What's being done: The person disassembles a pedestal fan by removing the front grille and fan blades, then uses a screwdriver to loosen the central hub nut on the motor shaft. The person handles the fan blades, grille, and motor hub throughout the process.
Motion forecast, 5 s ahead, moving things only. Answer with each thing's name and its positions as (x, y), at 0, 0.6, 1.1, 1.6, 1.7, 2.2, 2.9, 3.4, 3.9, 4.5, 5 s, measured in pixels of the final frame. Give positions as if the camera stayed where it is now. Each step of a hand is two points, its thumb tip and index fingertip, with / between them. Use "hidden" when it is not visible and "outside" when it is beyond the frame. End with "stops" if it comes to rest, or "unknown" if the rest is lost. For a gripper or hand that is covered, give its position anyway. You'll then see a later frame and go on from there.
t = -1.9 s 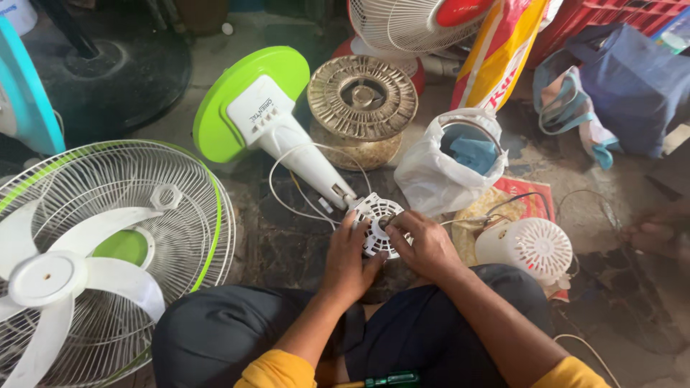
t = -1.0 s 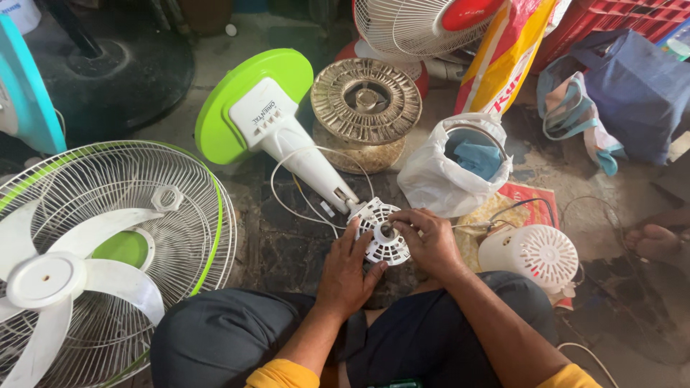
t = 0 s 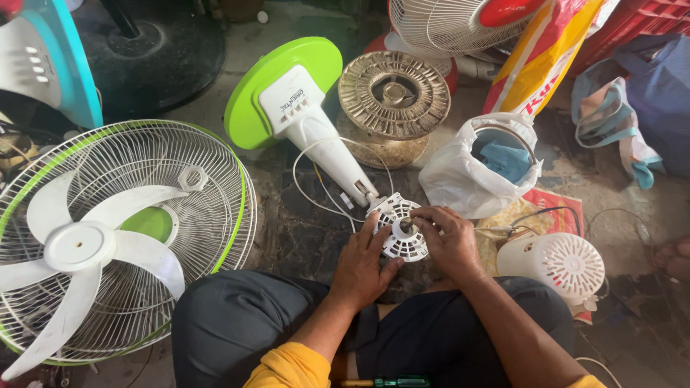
green-handled screwdriver: (397, 383) (397, 383) (397, 383) (397, 383) (397, 383) (393, 382) (388, 380) (486, 286) (499, 235) (402, 275) (410, 332)
yellow-sleeved screwdriver shaft: (359, 383) (359, 383) (359, 383) (359, 383) (359, 383) (357, 383) (355, 383) (434, 280) (449, 222) (374, 246) hidden
left hand: (401, 261)/(387, 226) (400, 261)/(387, 225) (398, 261)/(386, 226) (398, 248)/(388, 224) (400, 233)/(390, 218) (413, 233)/(413, 215) (396, 246)/(387, 233) (385, 249)/(379, 215) (389, 252)/(383, 217) (366, 247)/(384, 245) (174, 191)/(192, 191)
right hand: (416, 222)/(415, 212) (410, 220)/(418, 214) (415, 223)/(407, 212) (428, 208)/(427, 201) (432, 210)/(433, 196) (405, 204)/(412, 188) outside/(403, 376) (499, 294)/(509, 267) (524, 234)/(535, 224) (426, 287)/(412, 274) (420, 337)/(404, 320)

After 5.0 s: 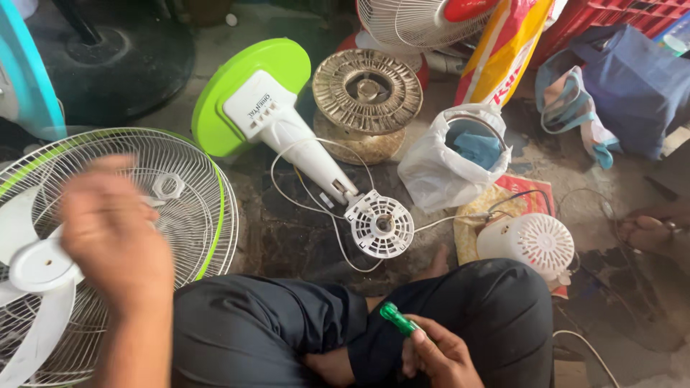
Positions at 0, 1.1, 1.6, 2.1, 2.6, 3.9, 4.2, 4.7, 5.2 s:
green-handled screwdriver: (399, 320) (399, 287) (400, 285) (406, 288) (403, 298) (437, 195) (409, 185) (396, 185) (382, 192)
yellow-sleeved screwdriver shaft: hidden (345, 282) (350, 280) (357, 280) (356, 293) (399, 199) (384, 202) (375, 202) (367, 203)
left hand: (150, 195)/(169, 195) (344, 289)/(343, 273) (349, 290)/(347, 275) (323, 285)/(319, 270) (327, 293)/(315, 300) (354, 235)/(353, 208) (365, 232)/(374, 202) (367, 231)/(381, 205) (368, 231)/(377, 210)
right hand: (410, 325)/(393, 311) (421, 293)/(410, 280) (422, 290)/(411, 276) (414, 304)/(409, 280) (413, 307)/(404, 287) (448, 203)/(466, 177) (406, 185)/(414, 147) (392, 189)/(396, 153) (380, 202)/(367, 175)

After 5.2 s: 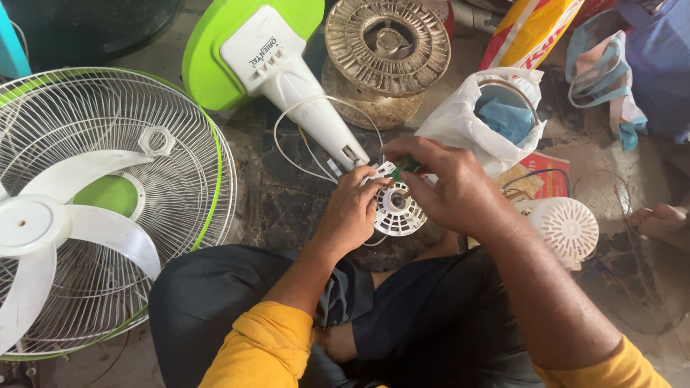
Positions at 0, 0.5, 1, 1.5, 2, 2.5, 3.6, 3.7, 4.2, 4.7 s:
green-handled screwdriver: (404, 167) (408, 164) (398, 148) (405, 160) (404, 155) (402, 167) (407, 161) (409, 172) stops
right hand: (399, 178)/(388, 146) (402, 162)/(394, 128) (386, 165)/(404, 146) (400, 179)/(399, 155) (390, 176)/(397, 147) (383, 185)/(387, 163) (390, 186)/(396, 163) stops

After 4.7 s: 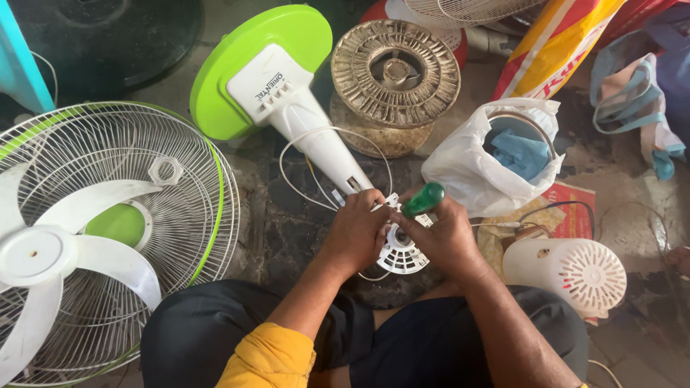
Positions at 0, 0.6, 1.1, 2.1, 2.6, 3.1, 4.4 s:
green-handled screwdriver: (420, 203) (455, 191) (449, 192) (436, 204) (438, 196) (434, 201) (430, 190)
left hand: (386, 227)/(393, 211) (383, 213)/(385, 201) (401, 238)/(409, 206) (417, 222)/(406, 220) (416, 220)/(405, 219) (413, 221)/(408, 218) (415, 239)/(406, 217)
right hand: (395, 221)/(405, 194) (433, 214)/(446, 187) (425, 214)/(436, 189) (457, 179)/(430, 200) (447, 164)/(418, 180) (409, 212)/(425, 203) (412, 208)/(422, 187)

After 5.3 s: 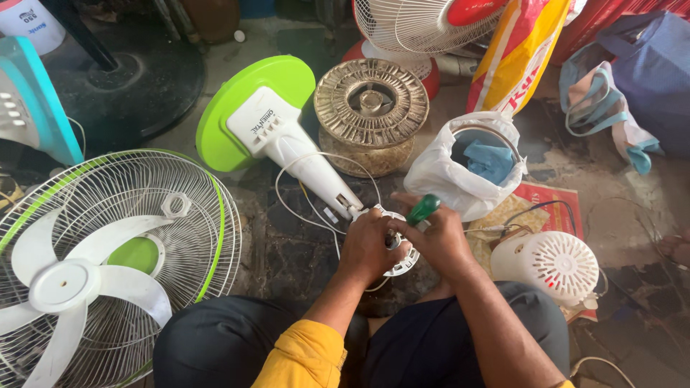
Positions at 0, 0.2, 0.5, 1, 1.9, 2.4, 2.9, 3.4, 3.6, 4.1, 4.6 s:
green-handled screwdriver: (419, 212) (425, 207) (417, 207) (420, 202) (413, 204) (419, 198) (417, 200) (423, 207) (423, 200) (421, 202) (417, 211)
right hand: (394, 225)/(397, 195) (396, 223)/(404, 193) (396, 224)/(400, 194) (403, 222)/(407, 193) (403, 222)/(406, 200) (404, 221)/(406, 198) (400, 223)/(404, 200) (401, 224)/(408, 203) (408, 222)/(408, 198) (404, 221)/(409, 200) (400, 226)/(407, 204)

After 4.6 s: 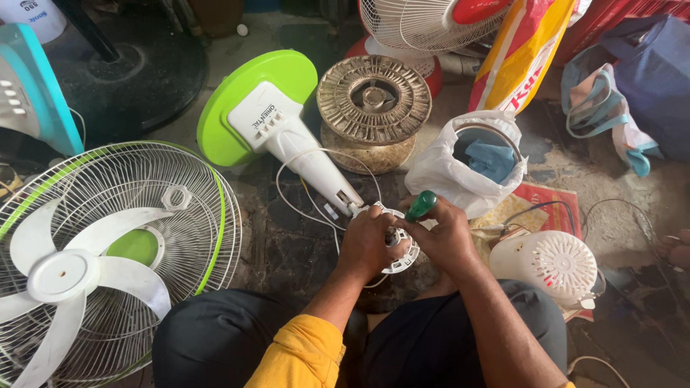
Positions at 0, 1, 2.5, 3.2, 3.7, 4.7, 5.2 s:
green-handled screwdriver: (417, 209) (421, 198) (437, 195) (418, 207) (415, 208) (418, 205) (468, 186)
left hand: (408, 244)/(393, 226) (408, 242)/(395, 225) (404, 230)/(396, 228) (402, 229)/(394, 229) (405, 225)/(396, 227) (344, 211)/(347, 203) (403, 252)/(387, 222)
right hand: (400, 224)/(407, 202) (401, 222)/(405, 196) (422, 212)/(425, 190) (414, 221)/(425, 216) (412, 221)/(421, 217) (414, 218)/(426, 216) (448, 196)/(461, 188)

